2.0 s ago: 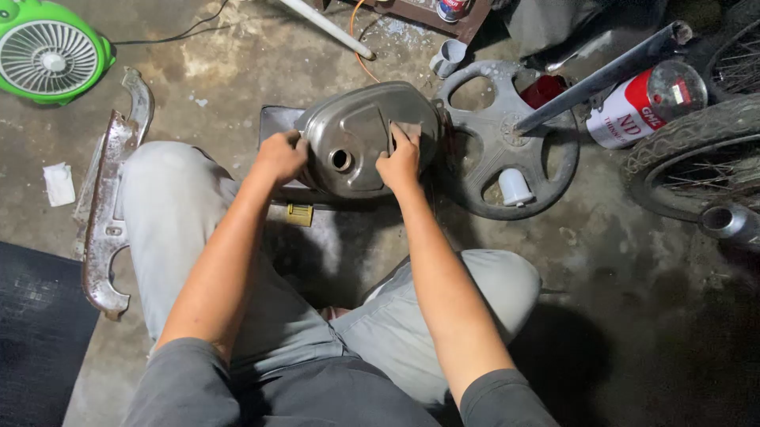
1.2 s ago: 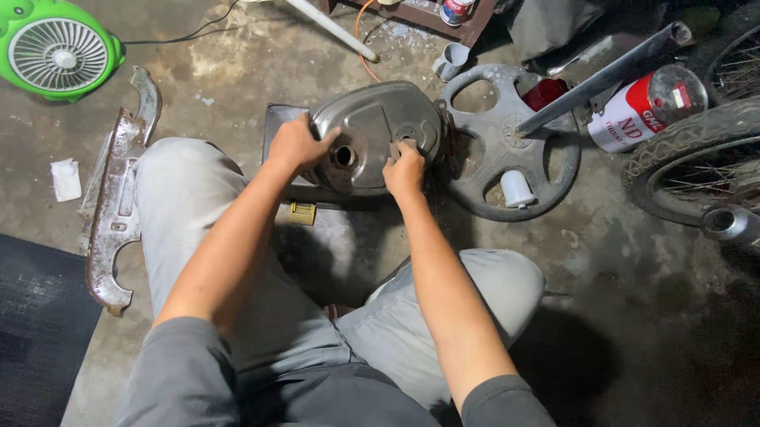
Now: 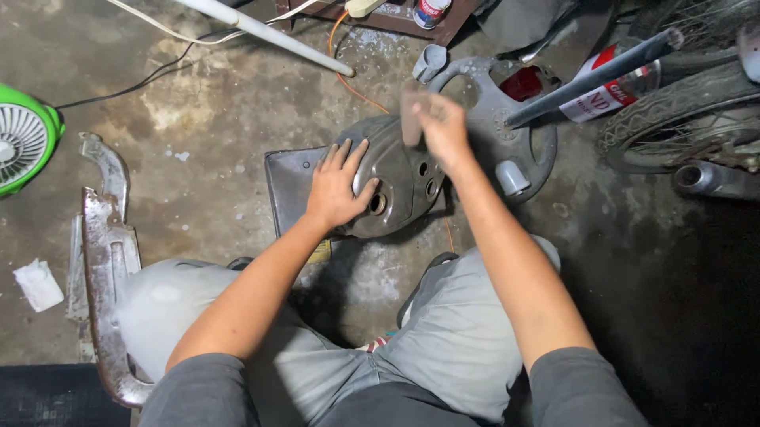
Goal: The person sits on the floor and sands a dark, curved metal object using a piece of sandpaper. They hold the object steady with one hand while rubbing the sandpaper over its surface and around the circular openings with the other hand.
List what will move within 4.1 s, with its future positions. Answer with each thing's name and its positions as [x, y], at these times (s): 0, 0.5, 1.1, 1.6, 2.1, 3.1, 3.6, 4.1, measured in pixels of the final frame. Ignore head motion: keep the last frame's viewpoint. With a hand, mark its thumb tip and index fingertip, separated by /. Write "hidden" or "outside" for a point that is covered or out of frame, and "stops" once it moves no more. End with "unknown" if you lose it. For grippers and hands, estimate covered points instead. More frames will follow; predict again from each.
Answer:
brown piece of sandpaper: [412, 114] [421, 157] [420, 129] [425, 155] [415, 131] [410, 123] [397, 131] [390, 135]
left hand: [374, 183]/[366, 141] [378, 180]/[371, 137] [382, 182]/[372, 143] [385, 180]/[373, 140] [381, 176]/[370, 140] [366, 166]/[364, 139] [358, 159]/[363, 142] [359, 156]/[366, 139]
right hand: [411, 108]/[412, 97] [422, 162]/[412, 156] [421, 133]/[411, 128] [423, 163]/[414, 156] [413, 142]/[402, 140] [406, 144]/[397, 147] [389, 161]/[386, 158] [386, 169]/[381, 168]

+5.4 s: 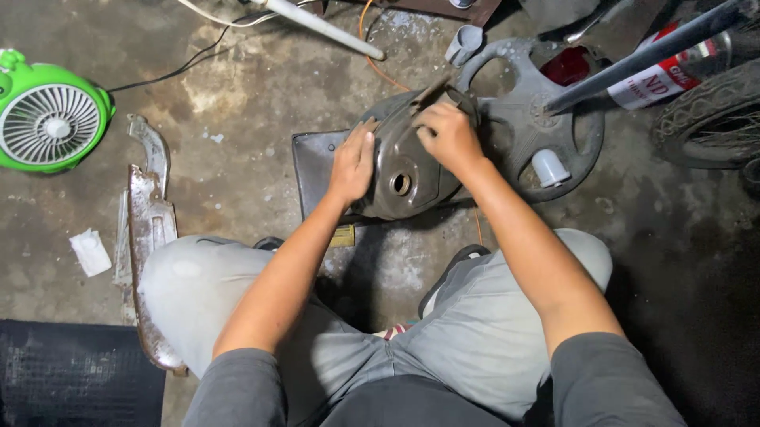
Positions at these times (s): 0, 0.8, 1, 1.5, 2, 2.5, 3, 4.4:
brown piece of sandpaper: [429, 100] [424, 100] [420, 104] [416, 110] [452, 94] [443, 113] [458, 107] [475, 137]
left hand: [368, 135]/[380, 124] [370, 135]/[380, 122] [371, 135]/[381, 121] [371, 133]/[382, 120] [366, 131]/[378, 116] [370, 130]/[380, 116] [368, 129]/[378, 116] [358, 148]/[356, 136]
right hand: [423, 126]/[415, 127] [416, 129]/[413, 131] [414, 133]/[410, 134] [408, 146]/[404, 142] [446, 112]/[432, 104] [420, 136]/[409, 115] [450, 126]/[435, 111] [484, 144]/[469, 131]

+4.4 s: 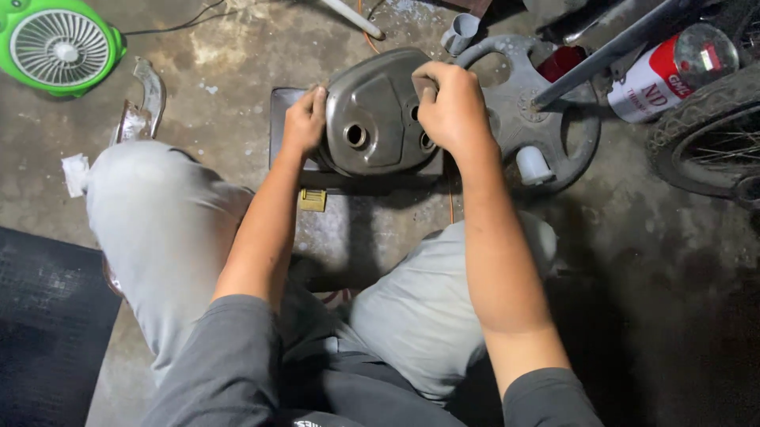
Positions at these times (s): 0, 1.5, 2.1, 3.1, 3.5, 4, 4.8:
dark metal fuel tank: [382, 114] [360, 98] [354, 109] [357, 106] [359, 105] [359, 109] [365, 113]
brown piece of sandpaper: [424, 85] [376, 58] [382, 78] [373, 47] [362, 57] [374, 52] [383, 54]
left hand: [323, 94]/[327, 85] [287, 93]/[294, 98] [300, 87]/[302, 86] [309, 86]/[307, 83] stops
right hand: [433, 94]/[419, 77] [375, 66]/[368, 55] [377, 87]/[373, 79] [366, 74]/[355, 72] [353, 90]/[347, 86] [363, 82]/[356, 78] [363, 79]/[359, 77]

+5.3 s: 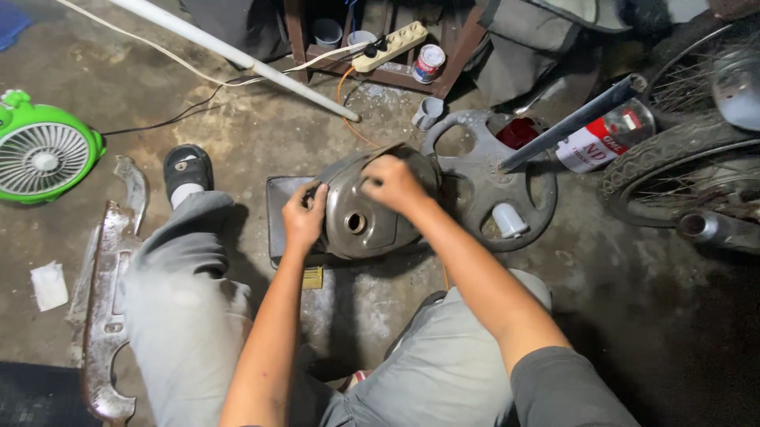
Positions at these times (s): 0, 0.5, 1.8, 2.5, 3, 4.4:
brown piece of sandpaper: [380, 160] [366, 161] [362, 161] [381, 149] [370, 161] [386, 146]
right hand: [367, 184]/[366, 178] [355, 195]/[351, 194] [354, 196]/[350, 187] [373, 174]/[368, 172] [359, 191]/[353, 185] [375, 171]/[373, 169]

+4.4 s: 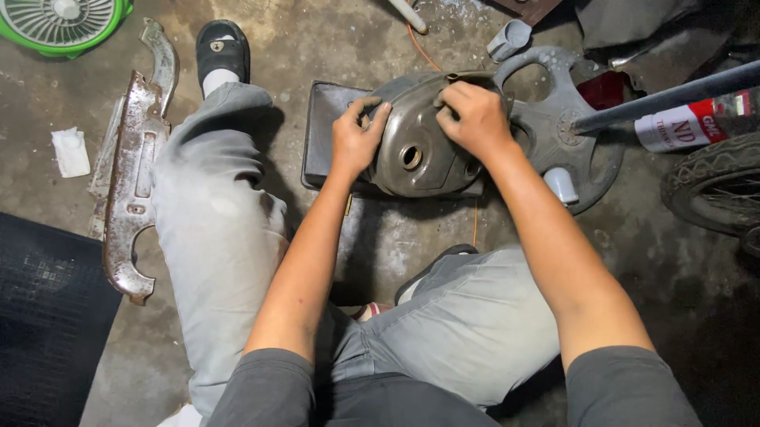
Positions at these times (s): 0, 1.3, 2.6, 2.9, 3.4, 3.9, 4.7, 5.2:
brown piece of sandpaper: [465, 81] [443, 95] [461, 92] [447, 99] [445, 98] [447, 100] [493, 104] [462, 106]
right hand: [442, 108]/[442, 104] [405, 135]/[412, 127] [428, 119]/[427, 116] [410, 131]/[409, 122] [409, 132]/[409, 127] [409, 129]/[411, 122] [492, 113]/[489, 109] [449, 116]/[446, 106]

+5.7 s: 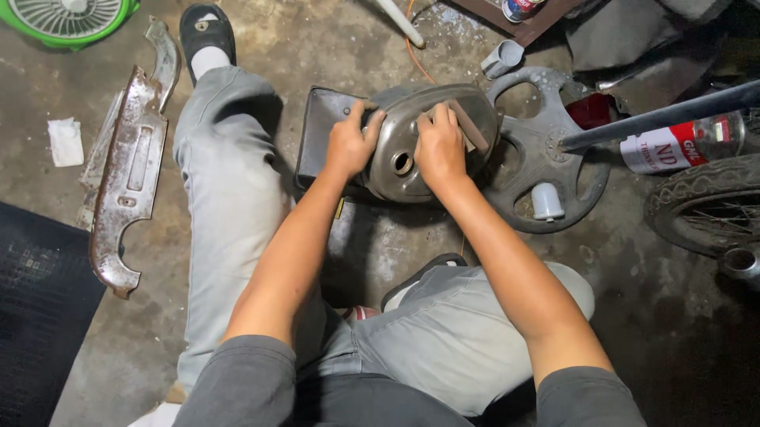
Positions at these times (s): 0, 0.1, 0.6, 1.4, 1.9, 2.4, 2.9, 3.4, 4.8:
brown piece of sandpaper: [464, 127] [460, 131] [460, 122] [436, 146] [442, 142] [440, 156] [436, 156] [431, 154] [428, 192]
right hand: [423, 125]/[421, 125] [419, 130]/[418, 122] [446, 136]/[441, 130] [430, 160]/[428, 157] [417, 146]/[422, 139] [430, 154]/[429, 149] [426, 158]/[425, 152] [424, 157]/[424, 152] [430, 158]/[434, 173]

